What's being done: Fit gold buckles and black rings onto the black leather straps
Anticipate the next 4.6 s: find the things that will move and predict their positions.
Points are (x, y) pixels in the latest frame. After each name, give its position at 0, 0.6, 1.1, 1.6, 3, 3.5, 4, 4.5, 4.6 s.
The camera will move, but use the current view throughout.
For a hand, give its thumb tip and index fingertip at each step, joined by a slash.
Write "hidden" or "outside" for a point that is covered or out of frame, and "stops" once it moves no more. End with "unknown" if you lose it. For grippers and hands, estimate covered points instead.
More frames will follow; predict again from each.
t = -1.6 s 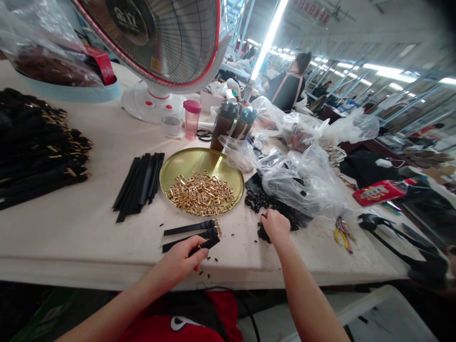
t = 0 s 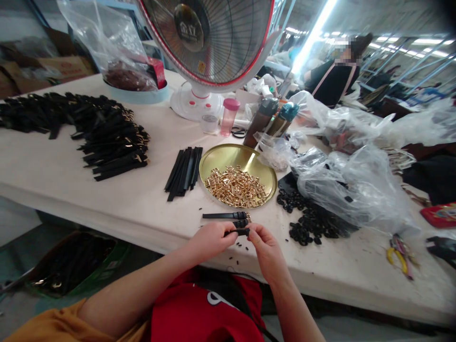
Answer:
black leather strap with gold buckle: (234, 232) (236, 239) (237, 237) (236, 246) (235, 256) (234, 259) (234, 263) (235, 259) (232, 257)
small black ring: (247, 232) (245, 238) (242, 239) (242, 253) (238, 256) (237, 259) (237, 263) (238, 259) (237, 257)
left hand: (236, 236)/(235, 243) (236, 244)/(243, 235) (237, 241)/(237, 230) (239, 252)/(234, 245) (233, 260)/(235, 259) (231, 261)/(232, 262) (232, 264)/(232, 262) (232, 262)/(233, 263) (231, 264)/(231, 266)
right hand: (251, 232)/(249, 230) (249, 237)/(246, 234) (244, 235)/(239, 234) (244, 251)/(241, 252) (243, 256)/(243, 257) (242, 258)/(242, 261) (243, 262)/(244, 265) (244, 256)/(243, 259) (243, 254)/(243, 257)

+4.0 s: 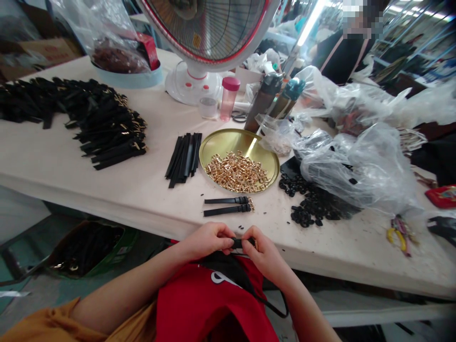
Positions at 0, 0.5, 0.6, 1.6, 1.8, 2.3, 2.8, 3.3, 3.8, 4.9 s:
black leather strap with gold buckle: (236, 243) (237, 240) (234, 237) (238, 237) (240, 234) (231, 201) (224, 199) stops
black leather strap: hidden hidden hidden hidden hidden hidden (181, 162) (199, 220) (234, 241) (244, 220)
small black ring: (239, 243) (240, 240) (239, 238) (240, 237) (243, 234) (239, 199) (240, 199) hidden hidden hidden
small black ring: hidden hidden hidden hidden hidden hidden hidden hidden (294, 213) (251, 218)
left hand: (234, 243)/(234, 242) (233, 242)/(235, 243) (233, 244)/(233, 246) (241, 241)/(238, 248) (239, 238)/(235, 247) (226, 197)/(222, 199) (181, 164)/(178, 165) (220, 198)/(213, 205) (242, 246)/(241, 251) (245, 222)/(246, 228)
right hand: (244, 242)/(245, 245) (245, 237)/(245, 239) (245, 235)/(244, 237) (246, 234)/(241, 226) (249, 230)/(244, 222) (247, 202)/(246, 199) (255, 210)/(255, 204) (289, 213)/(286, 210) (296, 205)/(295, 206) (258, 220)/(254, 211)

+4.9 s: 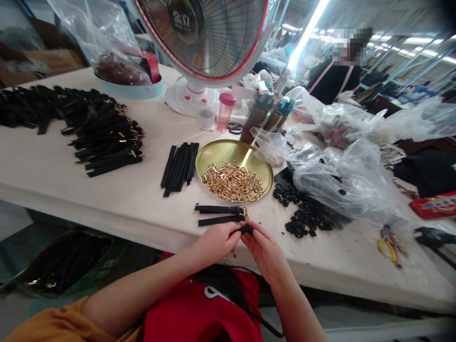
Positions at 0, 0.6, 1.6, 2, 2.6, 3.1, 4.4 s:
black leather strap: (239, 231) (243, 235) (246, 234) (246, 236) (244, 240) (247, 235) (242, 232)
left hand: (240, 233)/(241, 239) (241, 238)/(239, 248) (247, 235)/(245, 246) (247, 238)/(245, 251) (246, 242)/(242, 255) (248, 239)/(249, 246) (240, 237)/(243, 236)
right hand: (253, 231)/(249, 222) (251, 237)/(246, 222) (255, 229)/(248, 228) (253, 235)/(248, 236) (255, 237)/(253, 232) (257, 229)/(252, 226) (244, 238)/(238, 229)

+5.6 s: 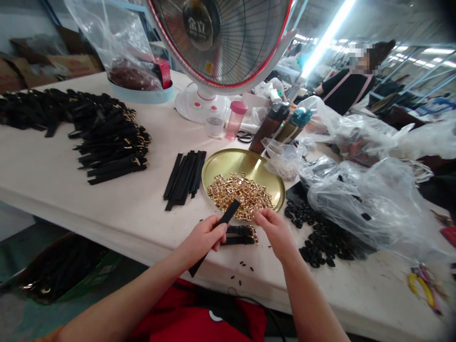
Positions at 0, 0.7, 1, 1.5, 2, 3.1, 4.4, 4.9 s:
black leather strap: (219, 224) (241, 250) (240, 252) (246, 265) (245, 267) (248, 270) (238, 261) (237, 255)
gold buckle: (255, 215) (251, 263) (247, 261) (244, 267) (244, 272) (247, 268) hidden hidden
left hand: (228, 226)/(227, 231) (246, 258)/(239, 262) (241, 262)/(239, 268) (241, 276)/(247, 278) (243, 275)/(239, 287) (253, 276)/(255, 266) (245, 265)/(241, 266) (245, 260)/(241, 261)
right hand: (255, 214)/(254, 219) (243, 271)/(244, 271) (253, 264)/(255, 256) (248, 268)/(247, 262) (253, 269)/(250, 267) (272, 269)/(262, 268) (286, 242)/(284, 240) (290, 213)/(291, 212)

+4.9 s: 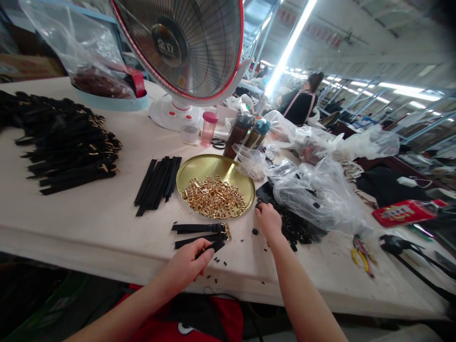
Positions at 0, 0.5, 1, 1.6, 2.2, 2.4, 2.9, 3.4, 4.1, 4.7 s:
black leather strap: (208, 249) (210, 252) (211, 251) (213, 244) (214, 254) (217, 255) (220, 255) (227, 259) (216, 256) (213, 265)
small black ring: hidden hidden (262, 218) (228, 241) (221, 252) (223, 255) (228, 255) (238, 261) hidden hidden
left hand: (214, 252)/(212, 255) (216, 253)/(215, 258) (216, 252)/(214, 258) (216, 250)/(215, 258) (218, 257)/(215, 266) (220, 257)/(217, 267) (226, 258)/(220, 268) (233, 263)/(228, 273) (226, 263)/(217, 267) (221, 270)/(214, 279)
right hand: (259, 209)/(260, 209) (263, 214)/(261, 211) (264, 219)/(262, 216) (233, 241)/(231, 243) (222, 254)/(223, 246) (225, 255)/(225, 251) (230, 254)/(230, 248) (238, 264)/(237, 257) (274, 229)/(273, 222) (275, 221)/(279, 217)

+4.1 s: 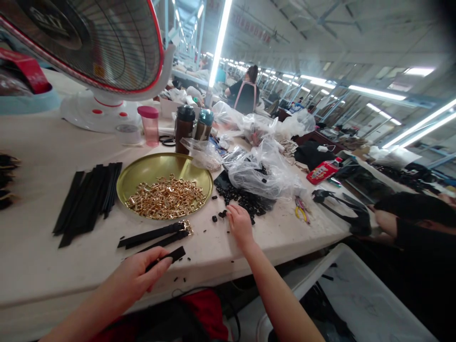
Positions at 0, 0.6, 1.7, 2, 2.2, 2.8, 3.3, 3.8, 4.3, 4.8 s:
black leather strap: (165, 260) (166, 270) (161, 272) (158, 276) (154, 279) (157, 275) (167, 268) (159, 264) (159, 258) (163, 262)
gold buckle: hidden hidden hidden hidden hidden hidden (165, 268) (156, 266) (160, 258) (163, 263)
small black ring: hidden hidden hidden hidden hidden hidden hidden (235, 199) (175, 264) (178, 275)
left hand: (175, 262)/(171, 270) (174, 271)/(171, 283) (168, 272)/(165, 285) (166, 275)/(163, 288) (163, 278)/(161, 290) (166, 277)/(168, 276) (177, 270)/(178, 273) (170, 266)/(172, 264) (172, 263)/(171, 251) (175, 267)/(177, 264)
right hand: (230, 213)/(228, 207) (231, 206)/(235, 201) (245, 205)/(242, 199) (235, 196)/(235, 196) (235, 199)/(236, 200) (234, 197)/(233, 198) (234, 197)/(235, 198) (232, 197)/(233, 201) (180, 260)/(181, 265) (182, 280)/(183, 279)

